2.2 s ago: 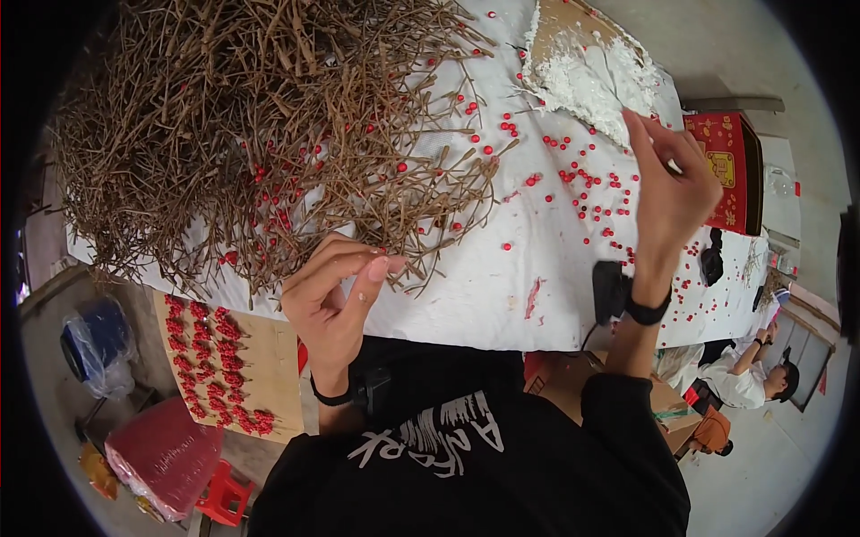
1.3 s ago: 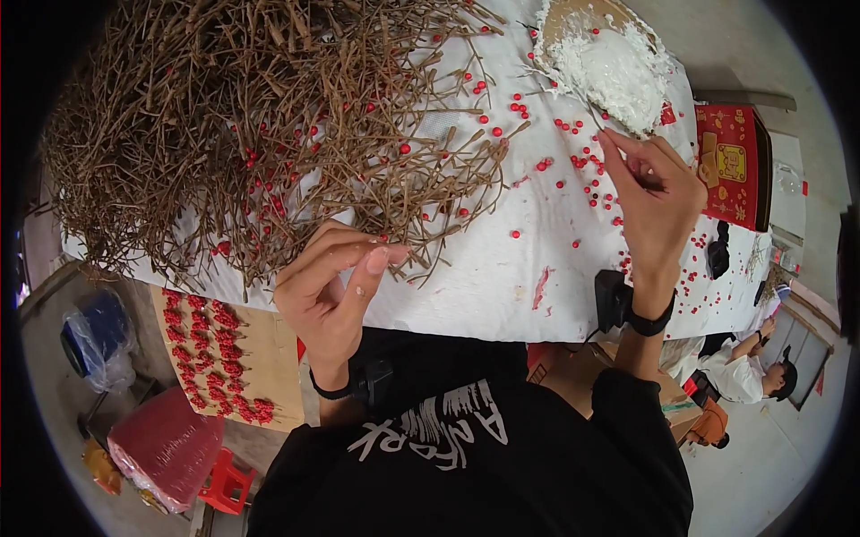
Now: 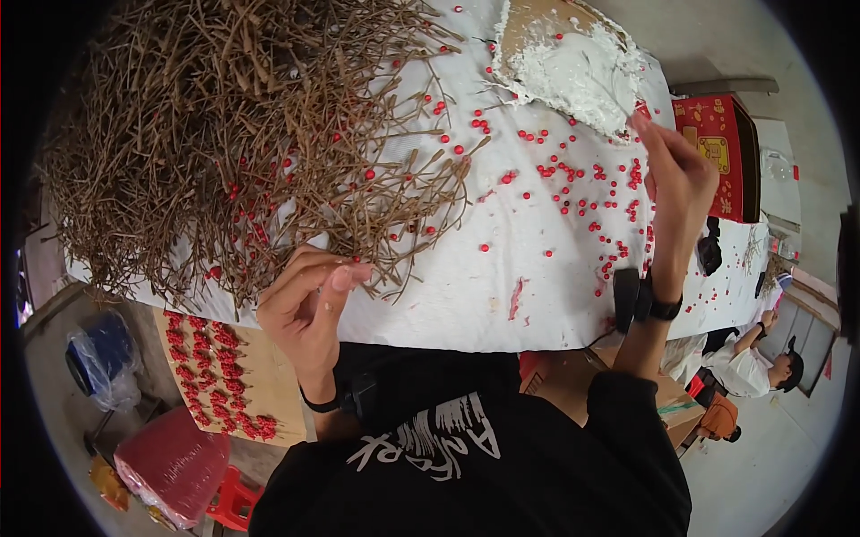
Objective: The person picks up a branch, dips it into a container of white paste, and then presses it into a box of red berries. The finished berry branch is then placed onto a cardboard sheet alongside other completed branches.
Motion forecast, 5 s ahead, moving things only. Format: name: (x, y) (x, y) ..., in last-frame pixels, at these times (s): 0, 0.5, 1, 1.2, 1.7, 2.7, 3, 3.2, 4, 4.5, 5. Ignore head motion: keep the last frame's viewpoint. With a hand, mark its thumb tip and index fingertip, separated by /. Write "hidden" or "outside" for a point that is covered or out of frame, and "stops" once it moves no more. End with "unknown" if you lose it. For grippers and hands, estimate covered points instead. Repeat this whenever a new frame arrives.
small forked branch: (607, 87) (595, 87) (592, 88) (591, 89) (628, 89) (516, 101) (561, 160) (626, 202) (598, 311) (586, 171) (526, 47)
left hand: (350, 267)/(353, 266) (335, 265)/(348, 273) (334, 265)/(346, 271) (334, 266)/(346, 270) (337, 262)/(347, 264) (349, 267)/(354, 265) (346, 264)/(352, 261) (358, 269)/(360, 261) (561, 370)/(574, 342) (566, 230)/(562, 206) (493, 44)/(485, 33)
right hand: (641, 122)/(640, 126) (623, 111)/(626, 112) (618, 116)/(624, 124) (617, 117)/(624, 124) (665, 122)/(646, 122) (546, 137)/(554, 139) (605, 186)/(593, 194) (634, 239)/(612, 248) (581, 330)/(557, 349) (601, 249)/(573, 247) (611, 241)/(601, 238)

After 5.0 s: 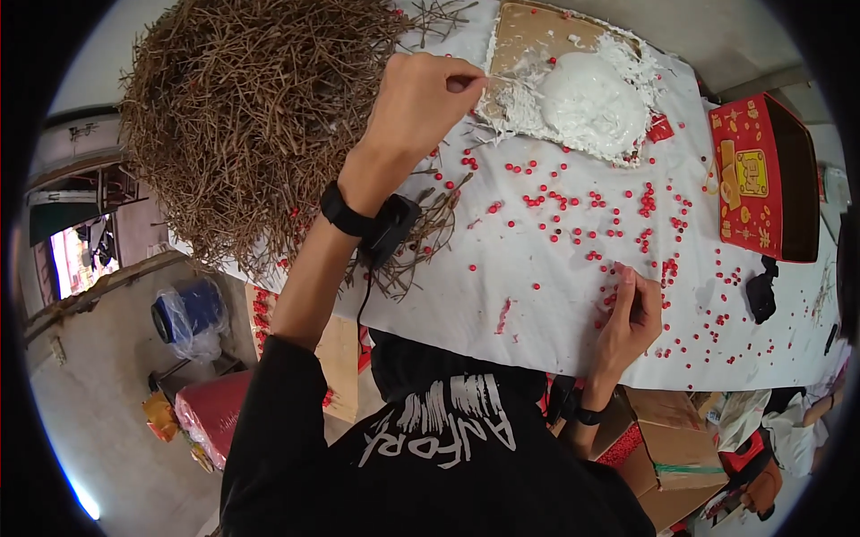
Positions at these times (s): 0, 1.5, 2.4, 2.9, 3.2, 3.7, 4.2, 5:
small forked branch: (517, 81) (436, 43) (566, 227) (581, 232) (526, 206) (535, 211) (541, 206) (501, 167)
left hand: (482, 86)/(478, 75) (411, 42)/(411, 34) (523, 260)/(537, 262) (546, 265)/(555, 262) (520, 251)/(526, 241) (518, 246)/(523, 243) (519, 246)/(529, 242) (490, 218)/(505, 216)
right hand: (627, 274)/(620, 270) (629, 274)/(620, 273) (615, 280)/(615, 268) (583, 305)/(577, 283) (688, 191)/(693, 166) (683, 87)/(685, 76) (682, 43)/(681, 37) outside

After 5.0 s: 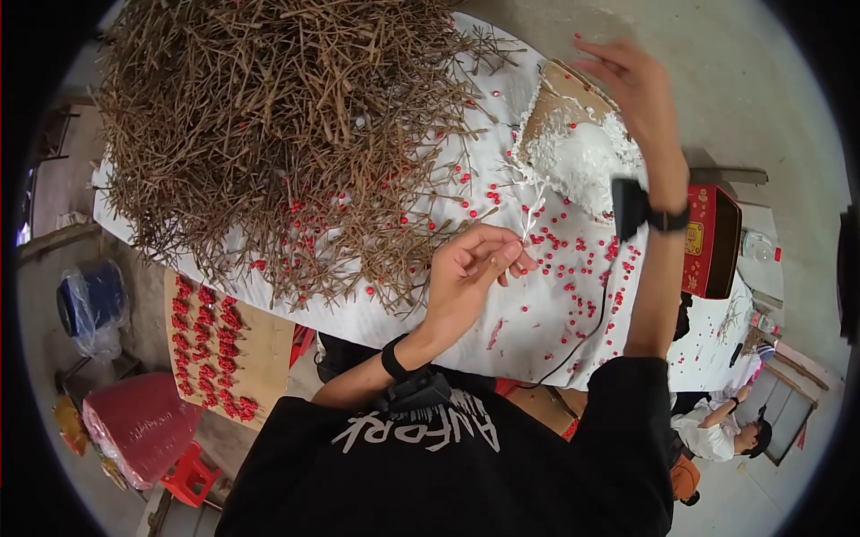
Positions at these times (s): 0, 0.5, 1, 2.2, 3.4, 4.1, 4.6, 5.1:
small forked branch: (529, 208) (597, 251) (627, 279) (629, 148) (627, 154) (621, 165) (680, 252) (622, 373)
left hand: (515, 250)/(522, 249) (593, 291)/(602, 283) (611, 314)/(615, 304) (519, 321)/(523, 312) (516, 311)/(517, 311) (516, 310)/(518, 310) (523, 314)/(529, 310) (576, 430)/(607, 403)
right hand: (589, 71)/(581, 51) (598, 311)/(596, 295) (615, 320)/(603, 305) (656, 155)/(657, 151) (649, 173)/(647, 176) (648, 182)/(647, 177) (681, 288)/(679, 276) (582, 394)/(598, 410)

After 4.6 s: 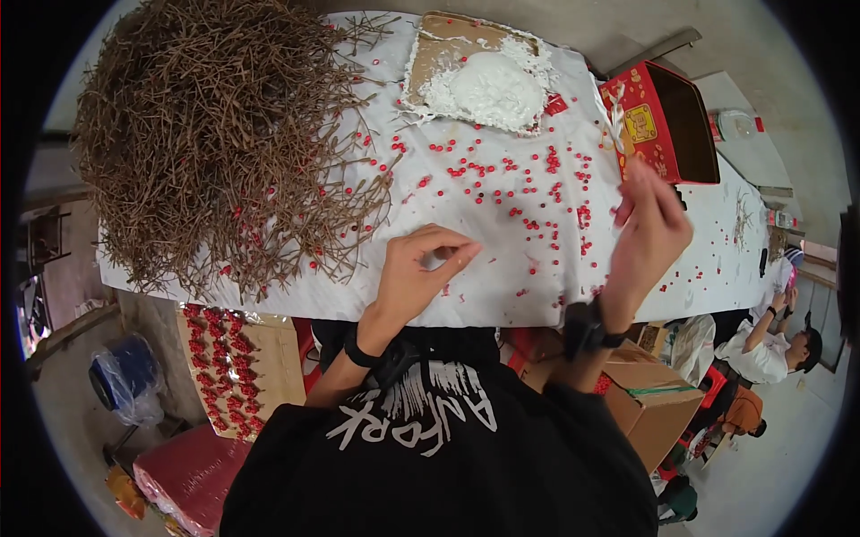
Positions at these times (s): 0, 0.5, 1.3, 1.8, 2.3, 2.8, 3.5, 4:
small forked branch: (617, 130) (564, 270) (579, 363) (624, 417) (630, 423) (629, 409) (663, 415) (639, 462)
left hand: (471, 252)/(477, 247) (528, 354)/(557, 312) (533, 396)/(546, 392) (582, 435)/(589, 431) (594, 425)/(600, 421) (605, 408)/(608, 403) (634, 426)/(635, 423) (619, 456)/(619, 457)
right hand: (635, 169)/(630, 159) (534, 313)/(554, 325) (555, 412)/(566, 405) (594, 433)/(604, 421) (597, 435)/(611, 429) (616, 411)/(616, 410) (642, 445)/(648, 430) (624, 462)/(639, 447)

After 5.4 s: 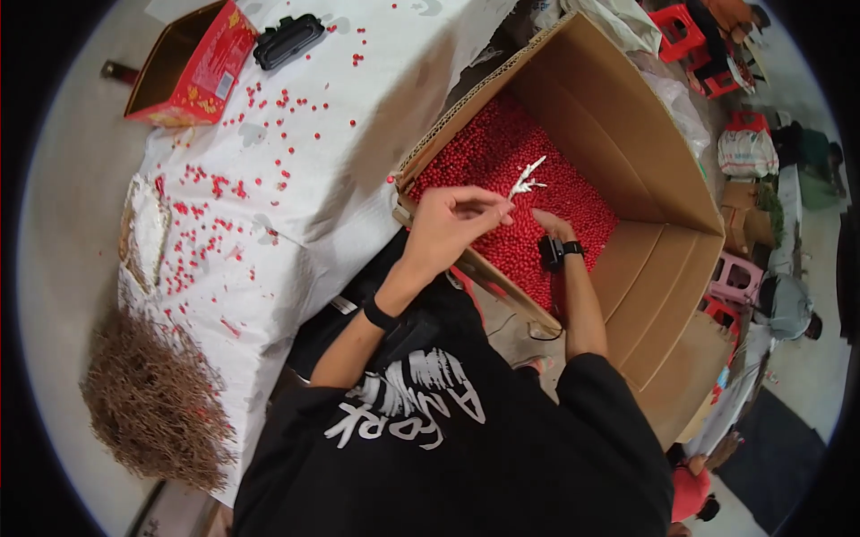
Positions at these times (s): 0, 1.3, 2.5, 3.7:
small forked branch: (527, 179) (503, 183) (511, 192) (501, 175)
left hand: (499, 208)/(507, 203) (481, 186)/(478, 188) (490, 188)/(485, 184) (485, 189)/(480, 189)
right hand: (523, 211)/(513, 213) (543, 198)/(540, 180) (532, 203)/(525, 186) (530, 210)/(519, 190)

